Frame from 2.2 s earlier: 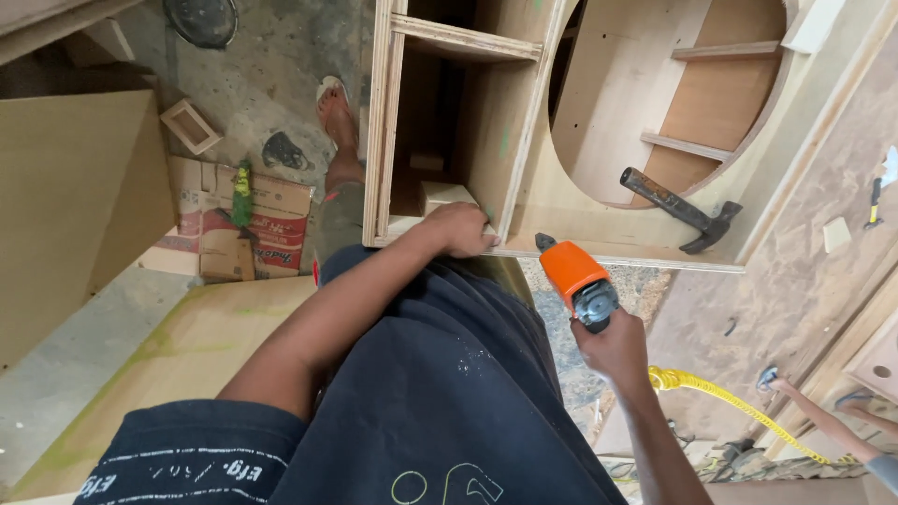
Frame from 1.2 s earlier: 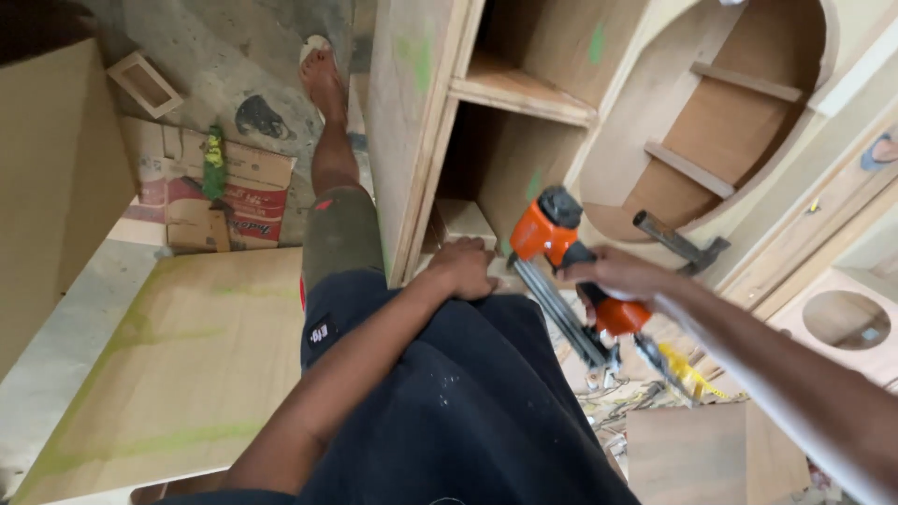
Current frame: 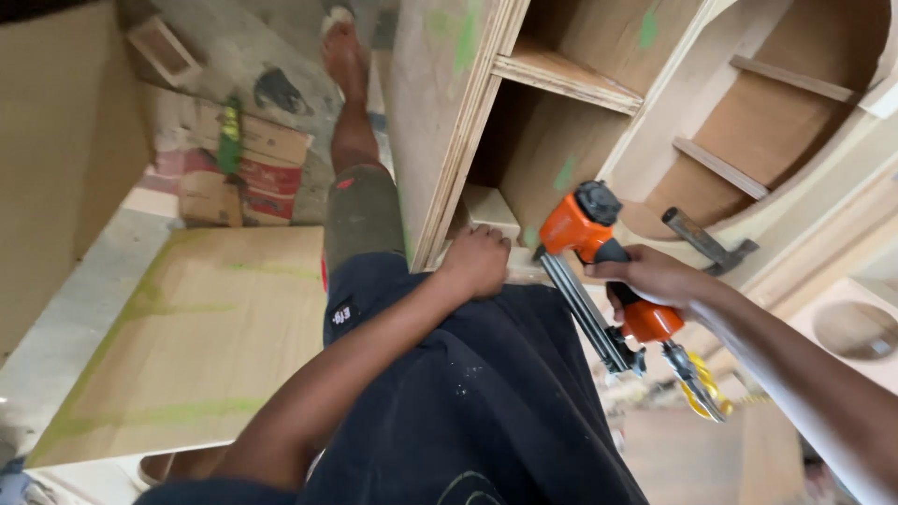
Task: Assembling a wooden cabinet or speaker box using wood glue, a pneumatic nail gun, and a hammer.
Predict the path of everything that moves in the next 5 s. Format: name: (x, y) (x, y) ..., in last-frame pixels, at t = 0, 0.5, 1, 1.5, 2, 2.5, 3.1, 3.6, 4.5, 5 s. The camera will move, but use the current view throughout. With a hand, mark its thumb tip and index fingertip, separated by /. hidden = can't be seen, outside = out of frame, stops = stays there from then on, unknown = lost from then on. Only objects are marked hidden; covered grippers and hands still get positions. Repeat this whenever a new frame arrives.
orange pneumatic nail gun: (600, 260) (602, 268) (602, 276) (593, 273) (555, 301) (477, 311) (494, 313) (562, 299) (575, 328) (576, 339)
left hand: (502, 267)/(503, 250) (431, 275)/(412, 225) (431, 262)/(410, 222) (437, 269)/(414, 229) (440, 273)/(416, 232) (419, 275)/(410, 228) (426, 274)/(408, 229) (438, 237)/(456, 200) (415, 256)/(430, 230) (430, 278)/(444, 243)
right hand: (586, 277)/(597, 291) (593, 279)/(596, 298) (594, 291)/(589, 300) (585, 286)/(580, 294) (558, 348)/(570, 328) (504, 354)/(499, 307) (518, 357)/(516, 316) (558, 347)/(572, 349) (564, 369)/(580, 368) (566, 378)/(581, 373)

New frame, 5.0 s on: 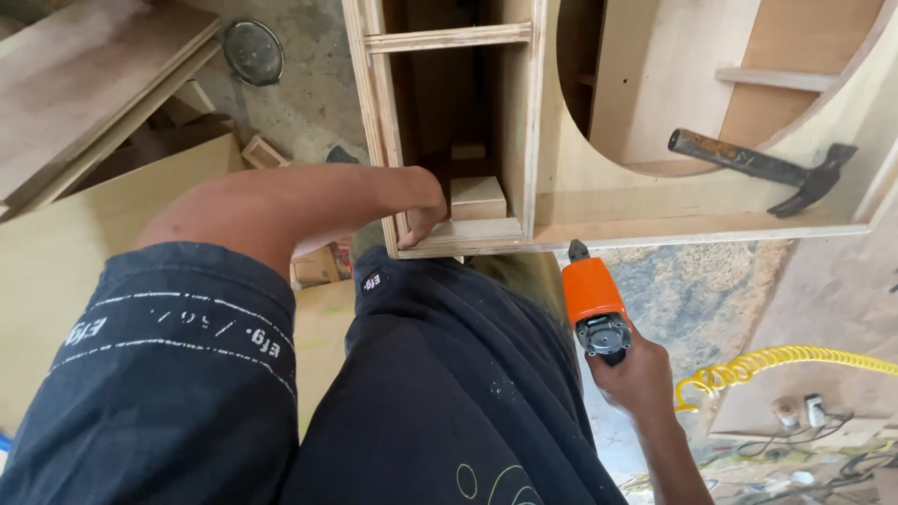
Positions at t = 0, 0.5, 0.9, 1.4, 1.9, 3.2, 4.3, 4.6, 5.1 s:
orange pneumatic nail gun: (595, 303) (588, 319) (587, 320) (583, 320) (604, 294) (451, 168) (458, 161) (451, 159) (451, 159)
left hand: (400, 251)/(428, 224) (403, 248)/(412, 220) (401, 248)/(407, 221) (406, 246)/(408, 222) (407, 240)/(419, 216) (405, 232)/(381, 191) stops
right hand: (589, 349)/(612, 343) (581, 368)/(593, 360) (577, 365)/(592, 360) (574, 362)/(592, 351) (584, 338)/(594, 353) (454, 186)/(463, 191) (456, 180)/(466, 185) (447, 174)/(457, 180) (446, 177)/(457, 183)

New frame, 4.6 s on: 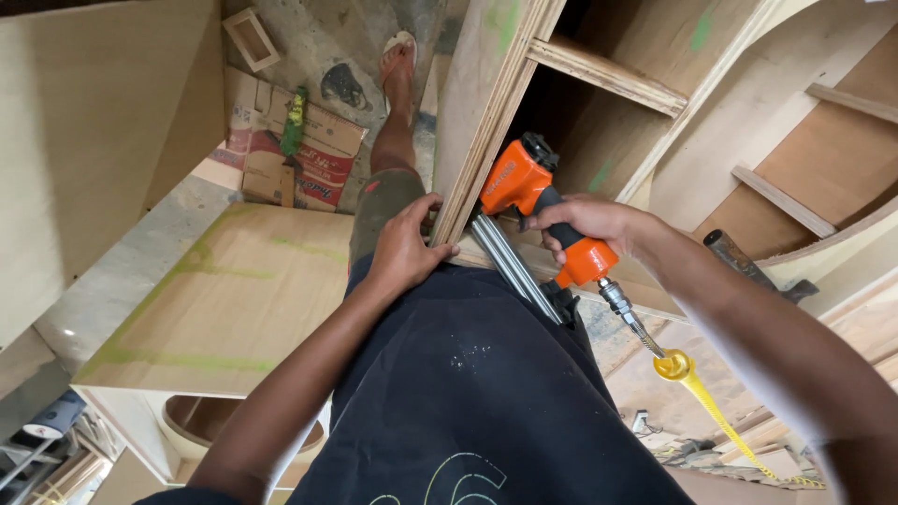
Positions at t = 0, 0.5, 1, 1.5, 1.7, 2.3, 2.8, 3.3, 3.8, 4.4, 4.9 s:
orange pneumatic nail gun: (540, 213) (542, 215) (543, 216) (578, 231) (573, 230) (571, 229) (571, 229) (579, 235) (572, 237) (552, 224) (547, 222)
right hand: (532, 227)/(536, 234) (531, 231)/(538, 239) (539, 233)/(544, 239) (572, 245)/(575, 250) (566, 241)/(570, 246) (566, 241)/(572, 249) (568, 244)/(575, 250) (574, 253)/(587, 261) (567, 255)/(579, 265) (547, 239)/(557, 248) (542, 240)/(555, 249)

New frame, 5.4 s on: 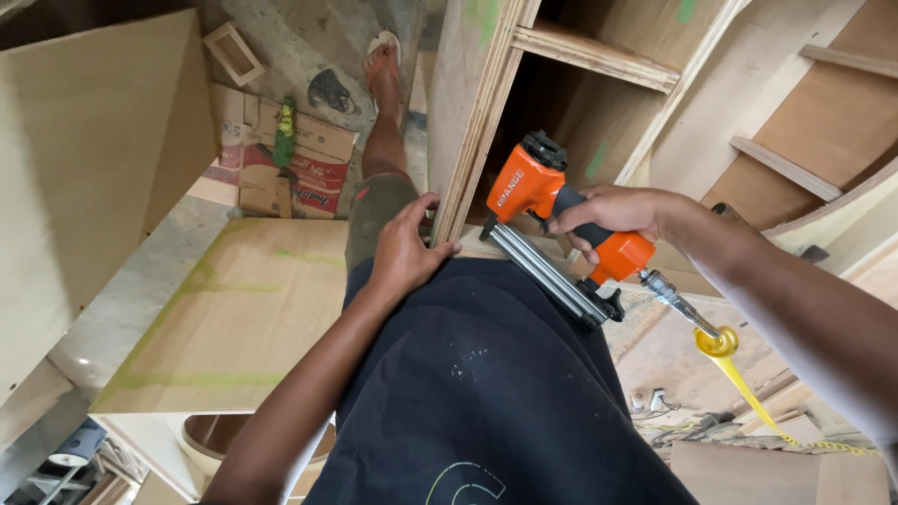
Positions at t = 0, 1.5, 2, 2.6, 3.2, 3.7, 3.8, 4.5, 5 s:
orange pneumatic nail gun: (556, 210) (614, 232) (677, 250) (678, 343) (689, 360) (685, 370) (676, 365) (691, 360) (699, 362)
left hand: (454, 250)/(436, 199) (454, 255)/(437, 203) (451, 241)/(441, 194) (430, 226)/(461, 199) (477, 304)/(490, 263) (454, 284)/(458, 272) (462, 285)/(461, 284) (457, 304)/(460, 248) (453, 278)/(453, 233)
right hand: (553, 231)/(567, 239) (608, 247)/(615, 256) (670, 269)/(654, 266) (671, 356)/(674, 375) (678, 370)/(679, 390) (672, 379)/(675, 399) (666, 377)/(667, 392) (681, 372)/(681, 373) (687, 376)/(692, 384)

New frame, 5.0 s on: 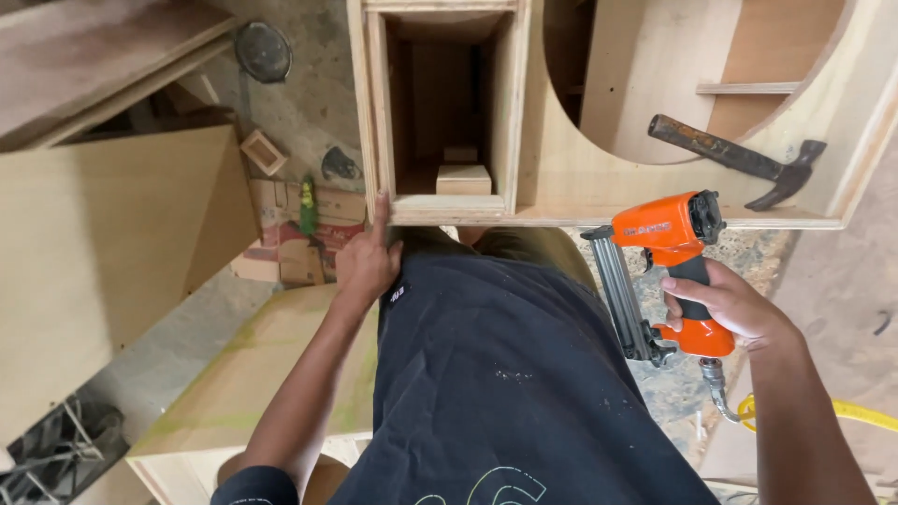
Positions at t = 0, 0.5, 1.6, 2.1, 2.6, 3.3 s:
orange pneumatic nail gun: (672, 267) (660, 268) (642, 277) (636, 284) stops
left hand: (401, 243)/(383, 193) (390, 251)/(381, 233) (437, 244)/(373, 204) (422, 267)/(384, 207) (420, 264)/(384, 189) (469, 256)/(398, 207)
right hand: (664, 287)/(675, 297) (647, 290)/(656, 301) (629, 297)/(639, 308) (620, 303)/(631, 317) (620, 302)/(621, 301) (619, 303)/(622, 308)

